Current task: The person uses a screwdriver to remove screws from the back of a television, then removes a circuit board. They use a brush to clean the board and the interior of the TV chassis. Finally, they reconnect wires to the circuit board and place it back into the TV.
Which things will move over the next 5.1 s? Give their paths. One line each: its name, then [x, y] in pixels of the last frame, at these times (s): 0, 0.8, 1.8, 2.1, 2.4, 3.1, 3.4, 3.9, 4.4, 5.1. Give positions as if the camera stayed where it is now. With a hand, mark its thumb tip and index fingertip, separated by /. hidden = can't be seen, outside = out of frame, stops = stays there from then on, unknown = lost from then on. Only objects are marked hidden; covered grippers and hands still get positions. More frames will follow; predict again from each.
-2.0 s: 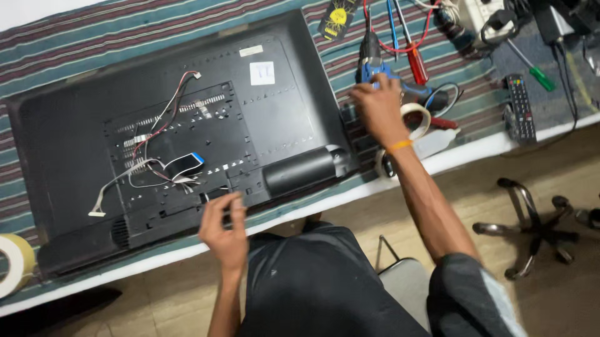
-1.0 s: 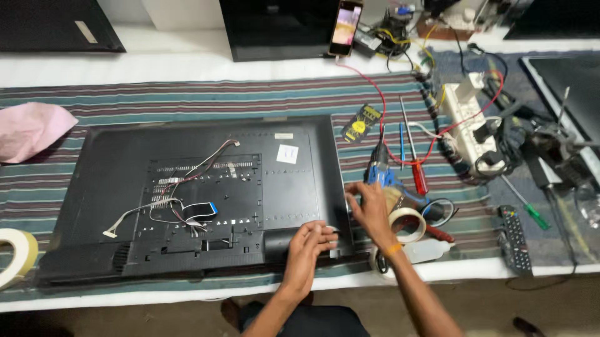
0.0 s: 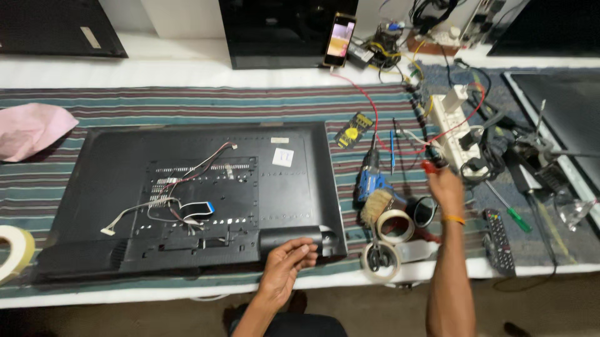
long red-handled screwdriver: [424, 161] outside outside outside outside outside outside outside outside outside
left hand: [305, 247]/[311, 242] [279, 259]/[287, 263] [310, 268]/[313, 277] [316, 268]/[319, 274] [329, 253]/[336, 253] [334, 249]/[338, 252] [336, 280]/[346, 285] [338, 286]/[347, 289] [339, 289]/[347, 294] [338, 288]/[343, 294]
right hand: [427, 166]/[435, 168] outside outside outside outside outside outside outside outside outside

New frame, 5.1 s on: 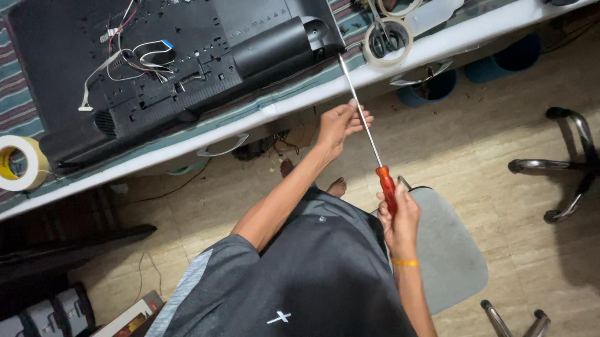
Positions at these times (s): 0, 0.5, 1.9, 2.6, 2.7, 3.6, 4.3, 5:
left hand: [352, 103]/[360, 109] outside [336, 24]/[330, 28] [320, 91]/[327, 100] [326, 91]/[332, 99] [344, 85]/[343, 91] [356, 95]/[360, 101] [333, 82]/[349, 83]
right hand: [403, 187]/[389, 182] [395, 184]/[382, 185] [375, 183]/[371, 181] [379, 195]/[384, 190] [378, 192]/[383, 186] [380, 180]/[383, 175] [368, 149]/[375, 148] [380, 159]/[385, 153]

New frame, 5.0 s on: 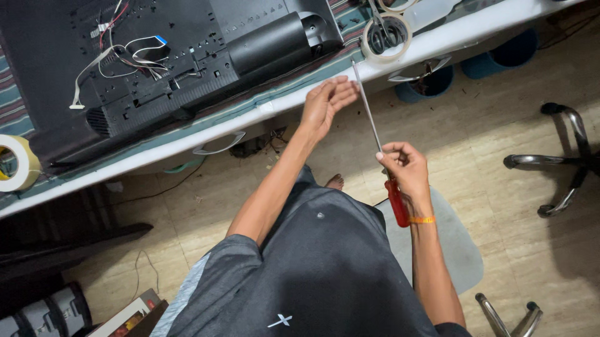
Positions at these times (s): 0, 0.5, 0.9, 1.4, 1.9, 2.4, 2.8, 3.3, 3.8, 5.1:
long red-handled screwdriver: [379, 144] [384, 136] [376, 146] [308, 175] [219, 226] [192, 249] [177, 231] [155, 219] stops
left hand: [332, 77]/[347, 78] [315, 64]/[351, 61] [317, 108]/[329, 102] [244, 159]/[248, 152] [138, 202]/[153, 199] [123, 216]/[139, 216] [115, 174]/[134, 165] [124, 155]/[139, 153] [134, 161]/[150, 163] [152, 180]/[158, 184]
right hand: [379, 156]/[384, 150] [383, 151]/[383, 143] [377, 164]/[377, 155] [318, 188]/[318, 181] [222, 233]/[220, 222] [191, 256]/[189, 243] [168, 238]/[173, 231] [144, 225]/[153, 217] [146, 227]/[155, 219] [133, 216]/[145, 215]

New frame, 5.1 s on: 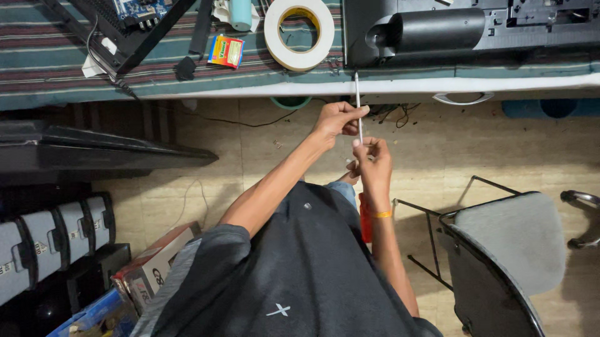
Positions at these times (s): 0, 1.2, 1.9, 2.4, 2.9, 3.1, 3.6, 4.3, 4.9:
long red-handled screwdriver: [362, 154] [356, 155] [353, 162] [367, 162] [451, 162] [512, 148] [574, 115] [564, 112] outside
left hand: [365, 110]/[358, 116] [356, 103]/[365, 114] [351, 105]/[357, 114] [366, 116]/[372, 125] [465, 131]/[464, 137] [531, 114]/[530, 119] [591, 81]/[580, 88] [577, 80]/[569, 88] outside
right hand: [357, 142]/[360, 145] [360, 126]/[357, 132] [365, 203]/[345, 212] [365, 213]/[370, 204] [430, 205]/[437, 200] [490, 193]/[497, 189] outside outside outside

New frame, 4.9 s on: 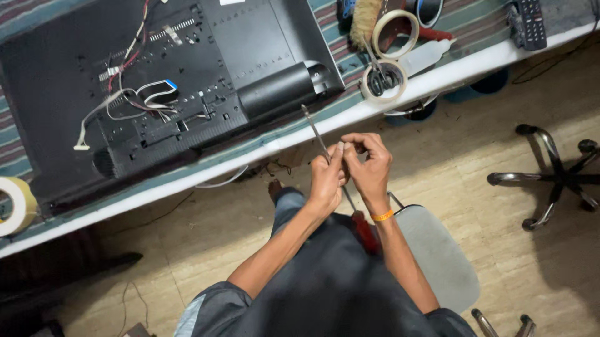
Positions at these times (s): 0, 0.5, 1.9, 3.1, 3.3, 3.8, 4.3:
long red-handled screwdriver: [341, 183] [340, 179] [381, 192] [369, 169] [370, 168] [374, 163] [367, 167]
left hand: [340, 145]/[349, 151] [335, 141]/[339, 147] [328, 115]/[335, 119] [333, 104]/[339, 104] [333, 104]/[339, 103] [334, 102]/[341, 104] [353, 133]/[365, 136]
right hand: [347, 145]/[346, 138] [348, 161]/[348, 140] [406, 240]/[413, 219] [386, 216]/[395, 193] [386, 216]/[395, 194] [392, 209]/[401, 188] [391, 195]/[370, 193]

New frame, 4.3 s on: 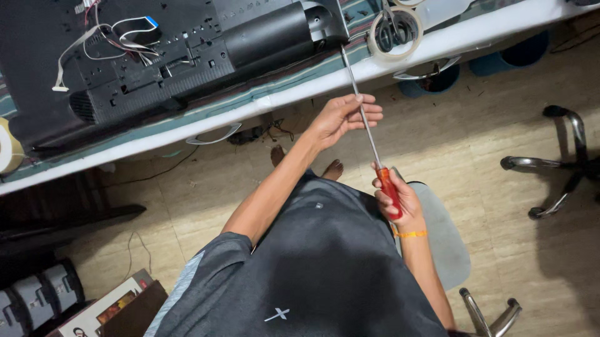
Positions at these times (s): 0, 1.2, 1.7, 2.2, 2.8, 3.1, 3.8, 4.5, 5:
long red-handled screwdriver: [369, 135] [363, 135] [371, 149] [297, 143] [274, 152] [274, 150] [278, 150] [283, 150] [283, 156]
left hand: [358, 96]/[372, 101] [368, 103]/[358, 115] [363, 109]/[370, 119] [277, 117]/[288, 120] [249, 132]/[261, 135] [252, 130]/[264, 133] [254, 128]/[267, 132] [261, 129]/[274, 132] [260, 134]/[272, 138]
right hand: [391, 167]/[370, 163] [377, 200]/[391, 183] [385, 202]/[386, 190] [358, 82]/[365, 81] [341, 43]/[354, 25] [341, 43]/[354, 26] [343, 39]/[353, 37] [346, 38]/[354, 37] [342, 40]/[357, 24]

